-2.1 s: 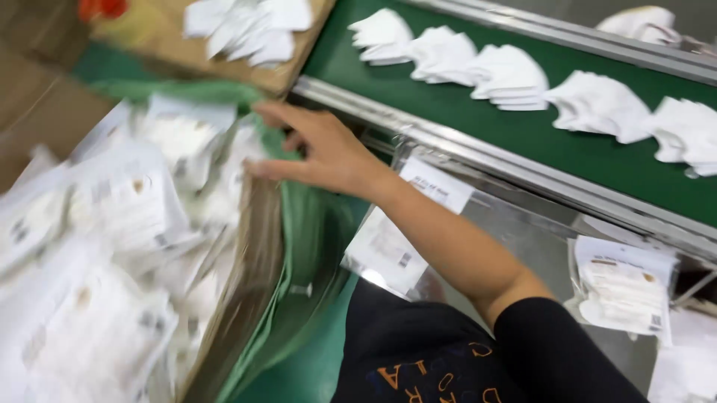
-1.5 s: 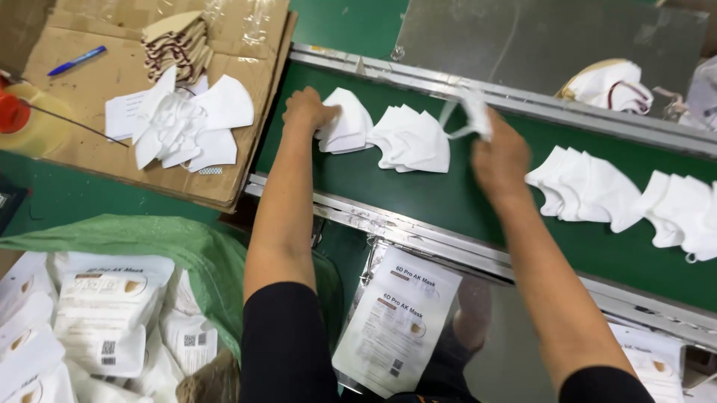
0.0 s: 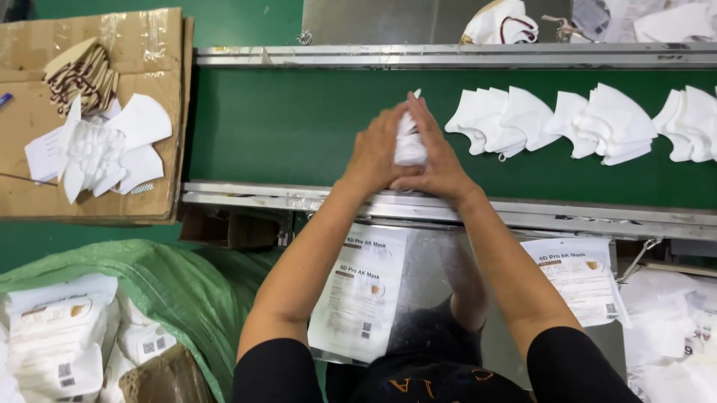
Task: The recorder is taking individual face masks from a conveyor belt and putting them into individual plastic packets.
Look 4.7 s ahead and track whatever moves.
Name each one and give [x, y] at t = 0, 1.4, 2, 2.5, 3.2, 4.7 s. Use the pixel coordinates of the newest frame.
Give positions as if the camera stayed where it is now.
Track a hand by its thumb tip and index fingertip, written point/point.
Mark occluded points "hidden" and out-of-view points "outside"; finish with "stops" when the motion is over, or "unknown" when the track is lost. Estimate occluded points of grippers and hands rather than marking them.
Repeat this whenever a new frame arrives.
stack of white face masks: [410, 143] [450, 283] [443, 297] [464, 270] [501, 367] [445, 269]
printed plastic mask packet: [353, 305] [353, 305] [353, 305] [401, 315] [406, 344] [414, 316]
left hand: [411, 174]/[401, 105] [428, 316]/[415, 241] [427, 308]/[434, 261] [394, 300]/[401, 294] [413, 288]/[419, 272] [432, 300]/[418, 263]
right hand: [395, 181]/[420, 92] [440, 271]/[449, 256] [439, 306]/[438, 277] [458, 271]/[462, 241] [470, 330]/[466, 294] [464, 286]/[457, 256]

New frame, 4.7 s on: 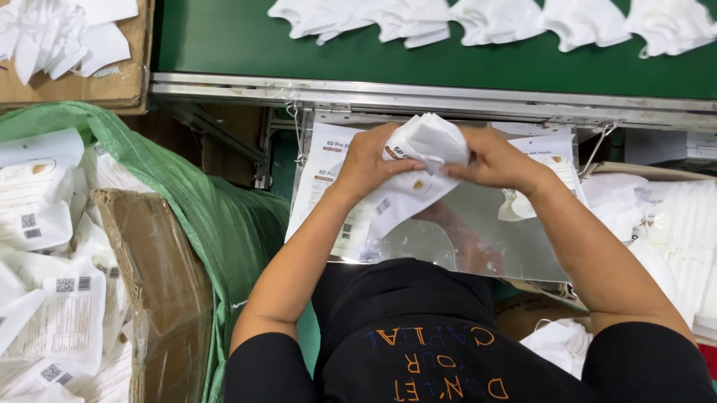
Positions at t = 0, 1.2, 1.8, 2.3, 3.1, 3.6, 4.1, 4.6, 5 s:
printed plastic mask packet: [403, 188] [415, 190] [486, 172] stops
stack of white face masks: [323, 16] [323, 16] [323, 16] [363, 16] [397, 11] [443, 35] [436, 129] [413, 210] [441, 161]
printed plastic mask packet: [319, 201] [319, 201] [319, 201] [319, 201] [319, 201] [319, 201] [319, 201] [319, 201] [348, 204]
left hand: [421, 169]/[410, 135] [409, 158]/[406, 154] [457, 145]/[450, 126] [341, 32]/[293, 20] [406, 85]/outside [351, 57]/[332, 36] [346, 95]/[344, 78] [399, 210]/[400, 188] [347, 181]/[347, 171]
right hand: [450, 165]/[445, 139] [411, 172]/[411, 157] [553, 47]/[573, 27] [388, 44]/[407, 8] [383, 72]/outside [448, 29]/[446, 39] [411, 146]/[421, 134] [402, 232]/[411, 189] [451, 170]/[455, 145]

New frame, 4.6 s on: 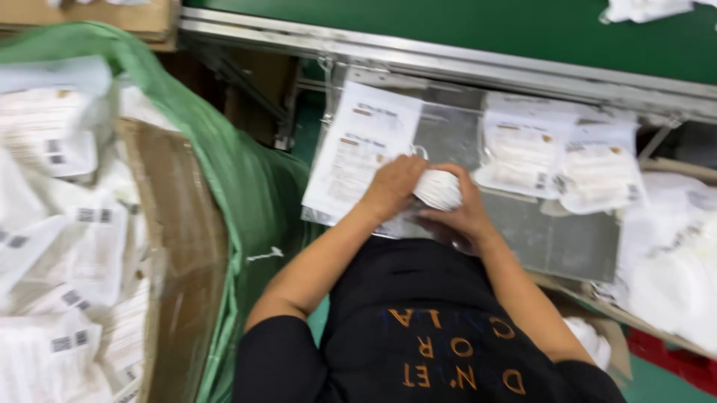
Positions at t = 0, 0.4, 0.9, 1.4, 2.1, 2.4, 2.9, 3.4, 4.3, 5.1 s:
filled white mask packet: [599, 166] [599, 166] [599, 166] [599, 166] [599, 166] [599, 166] [599, 166] [599, 166] [592, 191] hidden
stack of white face masks: [437, 189] [475, 140] [483, 157] [536, 123] [496, 96] [507, 115] [473, 169] hidden hidden hidden
printed plastic mask packet: [350, 170] [370, 178] [443, 204] [484, 182] [475, 158] [471, 155] [438, 196] [462, 192] [534, 183] [593, 174]
left hand: [418, 190]/[423, 167] [370, 154]/[371, 144] [439, 183]/[445, 161] [455, 177]/[454, 163] [464, 163]/[472, 154] [471, 160]/[472, 119] [450, 186]/[448, 159] [466, 165]/[462, 158] [502, 145]/[497, 147] [427, 14]/outside
right hand: [421, 211]/[436, 168] [479, 152]/[486, 127] [442, 182]/[444, 153] [498, 149]/[518, 118] [476, 129]/[492, 97] [491, 157]/[486, 106] [466, 200]/[457, 182] [468, 191]/[460, 180] [603, 204]/[598, 195] [509, 30]/outside

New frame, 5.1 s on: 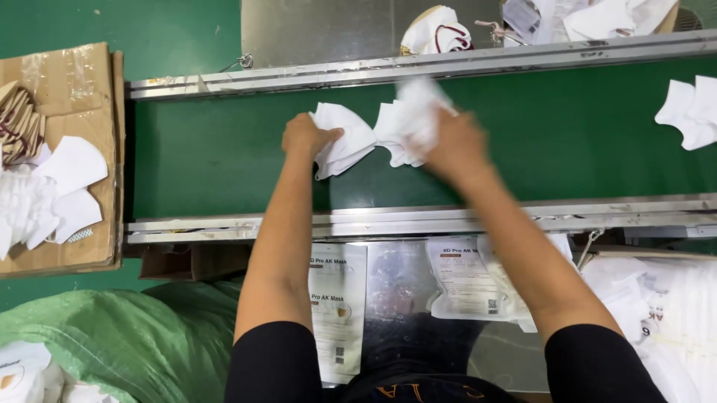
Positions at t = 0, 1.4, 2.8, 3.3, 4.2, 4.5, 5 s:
stack of white face masks: [358, 137] [413, 199] [375, 349] outside [402, 322] [431, 303] hidden
printed plastic mask packet: [334, 325] [334, 325] [356, 363] [341, 343] [387, 344] [417, 342] [461, 361]
left hand: [342, 134]/[305, 125] [325, 192]/[316, 179] [378, 309]/[374, 290] [365, 306]/[362, 295] [388, 307]/[387, 299] [380, 291]/[366, 256] [414, 321]/[400, 297]
right hand: [413, 141]/[438, 104] [431, 151]/[449, 142] [386, 302]/[387, 250] [433, 289]/[436, 260] [404, 299]/[384, 249] [411, 307]/[402, 265] [425, 332]/[416, 317]

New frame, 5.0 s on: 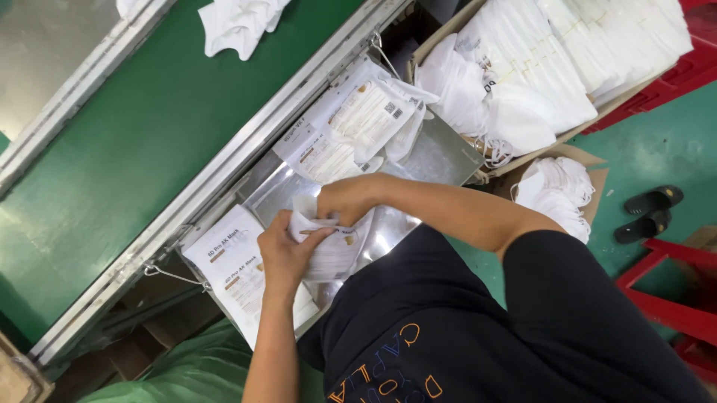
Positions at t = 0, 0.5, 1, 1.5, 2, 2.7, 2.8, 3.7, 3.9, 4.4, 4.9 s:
printed plastic mask packet: [330, 241] [294, 240] [292, 182] [276, 179] stops
stack of white face masks: [515, 121] [515, 121] [494, 124] [502, 126] [351, 188] [296, 204] [286, 197] [186, 90] [193, 87] [169, 78] [140, 78]
left hand: [324, 233]/[299, 224] [271, 225]/[272, 225] [247, 175]/[250, 169] [266, 184]/[237, 179] [329, 173]/[341, 166] [295, 183]/[314, 168] [288, 181]/[306, 164] [210, 96]/[184, 108] [211, 87]/[188, 98] [212, 85]/[194, 79] [206, 80]/[167, 68]
right hand: [340, 235]/[328, 229] [276, 234]/[271, 216] [462, 145]/[472, 122] [511, 143]/[522, 126] [483, 116]/[494, 100] [560, 107]/[560, 105] [548, 107]/[563, 95] outside [293, 28]/[294, 8] [236, 104]/[230, 68] [227, 126]/[198, 87]

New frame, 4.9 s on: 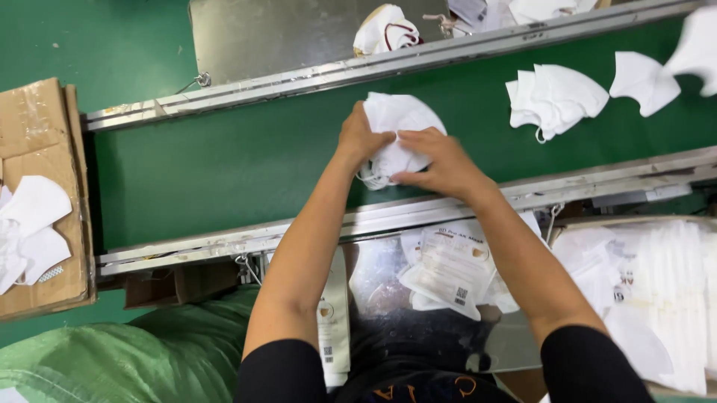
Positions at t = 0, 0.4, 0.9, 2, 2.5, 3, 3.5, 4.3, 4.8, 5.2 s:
stack of white face masks: [401, 132] [401, 152] [447, 111] [401, 170] [368, 239] [374, 240] [378, 228] [392, 258] hidden hidden
printed plastic mask packet: [333, 330] [333, 330] [333, 330] [333, 330] [348, 311] [338, 311] [353, 315] [364, 307] [411, 283] [381, 304]
left hand: [395, 135]/[369, 108] [406, 182]/[401, 116] [337, 148]/[317, 130] [287, 222]/[280, 231] [338, 284]/[334, 280] [344, 286]/[341, 269] [382, 292]/[378, 286] [379, 289]/[353, 251] [413, 292]/[390, 250] [380, 281]/[375, 267]
right hand: [399, 183]/[399, 143] [395, 182]/[403, 105] [438, 104]/[439, 92] [410, 168]/[407, 145] [371, 254]/[374, 216] [385, 262]/[381, 219] [383, 251]/[375, 219] [413, 283]/[401, 260] [457, 241]/[442, 234] [420, 280]/[407, 270]

